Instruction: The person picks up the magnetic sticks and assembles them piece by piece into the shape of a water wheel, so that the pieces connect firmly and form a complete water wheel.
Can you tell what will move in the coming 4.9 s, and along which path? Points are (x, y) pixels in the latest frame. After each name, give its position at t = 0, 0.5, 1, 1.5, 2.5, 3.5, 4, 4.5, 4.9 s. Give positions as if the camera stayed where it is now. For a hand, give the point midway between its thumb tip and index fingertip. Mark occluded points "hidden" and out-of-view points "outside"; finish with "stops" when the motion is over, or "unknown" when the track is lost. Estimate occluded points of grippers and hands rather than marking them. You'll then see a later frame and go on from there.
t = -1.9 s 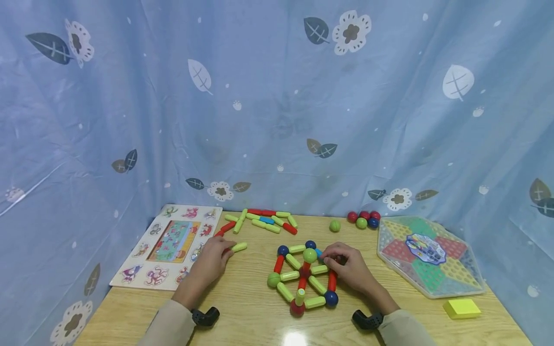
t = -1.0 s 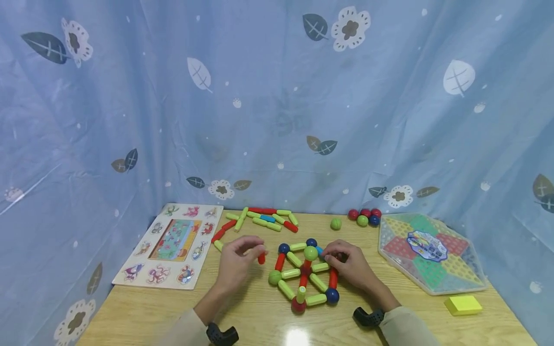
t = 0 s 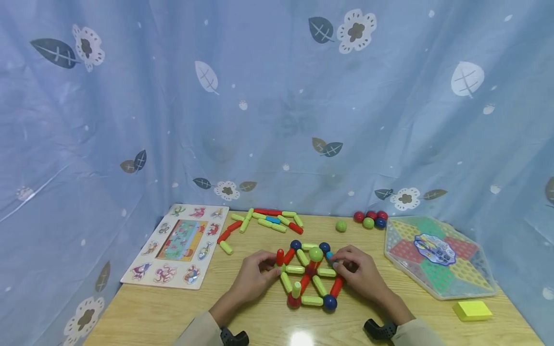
magnetic water wheel assembly: (311, 274) (316, 284) (311, 290) (310, 292) (305, 297) stops
red magnetic stick: (280, 258) (296, 250) (310, 250) (322, 254) (328, 267) stops
blue magnetic ball: (380, 223) (380, 223) (380, 223) (380, 223) (305, 245) (297, 247) stops
green magnetic ball: (369, 223) (369, 223) (369, 223) (369, 223) hidden (343, 247) (337, 256) (333, 255) (332, 255)
left hand: (283, 267) (278, 272) (284, 273) (290, 270) (291, 267) (295, 263) (295, 264) (296, 263) (288, 257)
right hand: (335, 266) (342, 296) (342, 314) (390, 224) (310, 241) (340, 246) (340, 254) (335, 253) (342, 256)

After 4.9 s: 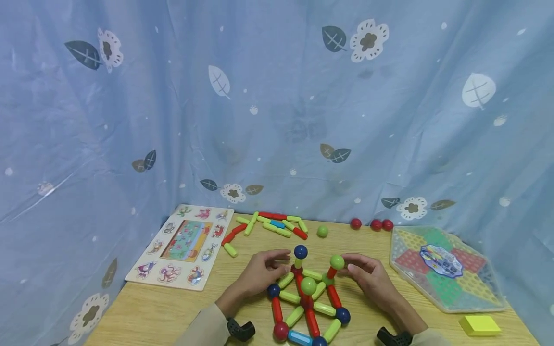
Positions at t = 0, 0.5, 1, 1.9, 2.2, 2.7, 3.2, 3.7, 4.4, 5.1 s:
magnetic water wheel assembly: (306, 303) (306, 303) (306, 303) (306, 303) (306, 303) (306, 303) (306, 303) (308, 302) (317, 296) (326, 297)
red magnetic stick: (332, 273) (332, 273) (332, 273) (332, 273) (332, 273) (332, 273) (332, 273) (332, 273) (308, 256) (304, 263)
blue magnetic ball: (300, 252) (300, 252) (300, 252) (300, 252) (300, 252) (300, 252) (300, 252) (300, 252) (287, 265) (296, 284)
green magnetic ball: (337, 262) (337, 262) (337, 262) (337, 262) (337, 262) (337, 262) (337, 262) (337, 261) (310, 244) (305, 251)
green magnetic stick: (230, 250) (231, 250) (232, 251) (301, 271) (303, 269) (306, 269) (305, 267) (305, 268) (304, 272) (315, 282)
left hand: (291, 262) (237, 249) (235, 252) (301, 266) (303, 265) (306, 265) (286, 264) (300, 271) (290, 289) (249, 254)
right hand: (346, 263) (345, 266) (345, 267) (344, 268) (344, 268) (344, 268) (341, 272) (334, 294) (339, 276) (343, 270)

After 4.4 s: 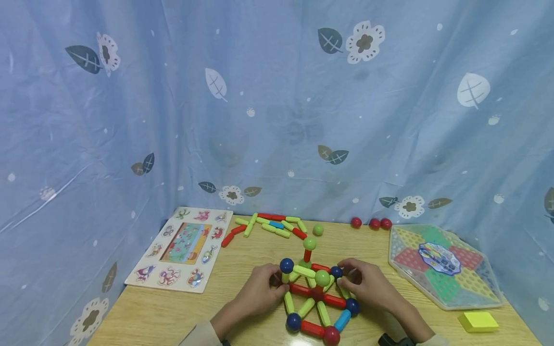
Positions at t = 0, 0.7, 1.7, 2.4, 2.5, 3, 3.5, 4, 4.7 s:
blue magnetic ball: (287, 265) (296, 284) (296, 284) (296, 284) (296, 284) (296, 284) (295, 285) (293, 286) (331, 301)
green magnetic ball: (310, 244) (305, 251) (305, 251) (305, 251) (305, 251) (305, 251) (302, 251) (289, 253) (292, 284)
green magnetic stick: (304, 272) (315, 282) (315, 282) (315, 282) (315, 282) (315, 282) (314, 283) (310, 278) (328, 281)
red magnetic stick: (228, 239) (228, 239) hidden (277, 254) (287, 259) (301, 267) (299, 266) (291, 269) (310, 292)
red magnetic stick: (238, 230) (238, 230) (234, 237) (234, 243) stops
left hand: (291, 289) (248, 255) (230, 247) (279, 249) (288, 253) (301, 259) (299, 263) (293, 273) (297, 305)
right hand: (339, 275) (343, 270) (342, 271) (343, 272) (342, 272) (342, 272) (340, 275) (347, 265) (344, 266)

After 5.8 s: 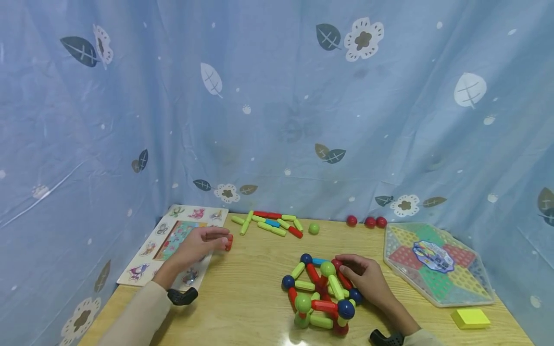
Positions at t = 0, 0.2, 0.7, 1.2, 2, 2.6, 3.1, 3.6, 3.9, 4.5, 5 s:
blue magnetic ball: (346, 309) (346, 309) (346, 309) (346, 309) (346, 309) (346, 309) (354, 306) (355, 284) stops
green magnetic ball: (303, 303) (303, 303) (303, 303) (303, 303) (303, 303) (303, 303) (312, 306) (321, 297) (324, 301) (328, 304) (328, 304)
green magnetic stick: (336, 286) (336, 286) (336, 286) (336, 286) (336, 286) (336, 286) (339, 287) (338, 271) (340, 273) stops
red magnetic stick: (325, 307) (325, 307) (325, 307) (325, 307) (325, 307) (325, 307) (333, 306) (339, 291) (341, 293) stops
red magnetic stick: (229, 242) (229, 243) (263, 252) (313, 283) (316, 283) (316, 284) (319, 287) (321, 277) (323, 280) stops
left hand: (229, 238) (232, 238) (266, 249) (316, 276) (323, 279) (312, 270) (305, 287) (302, 288) (292, 273) (248, 223) (248, 233)

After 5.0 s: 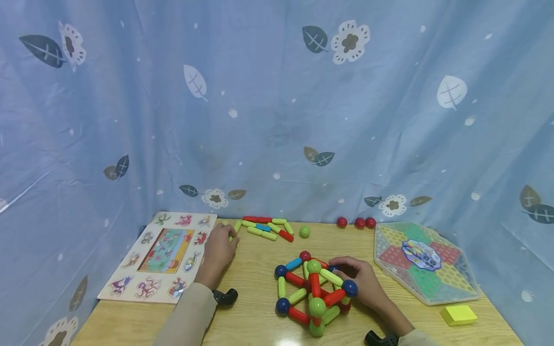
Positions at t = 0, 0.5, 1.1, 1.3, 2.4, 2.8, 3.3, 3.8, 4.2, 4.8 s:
green magnetic ball: (317, 307) (317, 307) (317, 307) (317, 307) (317, 307) (317, 307) (317, 307) (317, 307) (317, 307) (331, 307)
green magnetic stick: hidden (228, 241) (287, 291) (286, 295) (290, 306) (290, 306) (290, 306) (290, 306) (290, 306) (294, 309)
green magnetic stick: (238, 226) (247, 259) (247, 259) (247, 259) (247, 259) (247, 259) (248, 255) (283, 271) (282, 271) (277, 276)
left hand: (238, 239) (234, 240) (292, 291) (292, 300) (257, 259) (242, 247) (252, 256) (284, 268) (285, 269) (282, 286)

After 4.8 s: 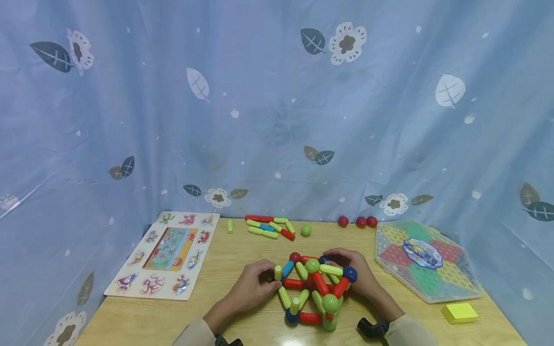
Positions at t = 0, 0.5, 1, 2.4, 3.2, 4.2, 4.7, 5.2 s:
red magnetic ball: (372, 221) (372, 221) (371, 221) (301, 295) (300, 303) stops
red magnetic ball: (361, 222) (361, 222) (361, 222) (361, 222) (361, 222) (361, 222) (359, 222) (343, 224)
right hand: (327, 260) (370, 228) (376, 220) (299, 296) (326, 278) (372, 220) (359, 223) (349, 225)

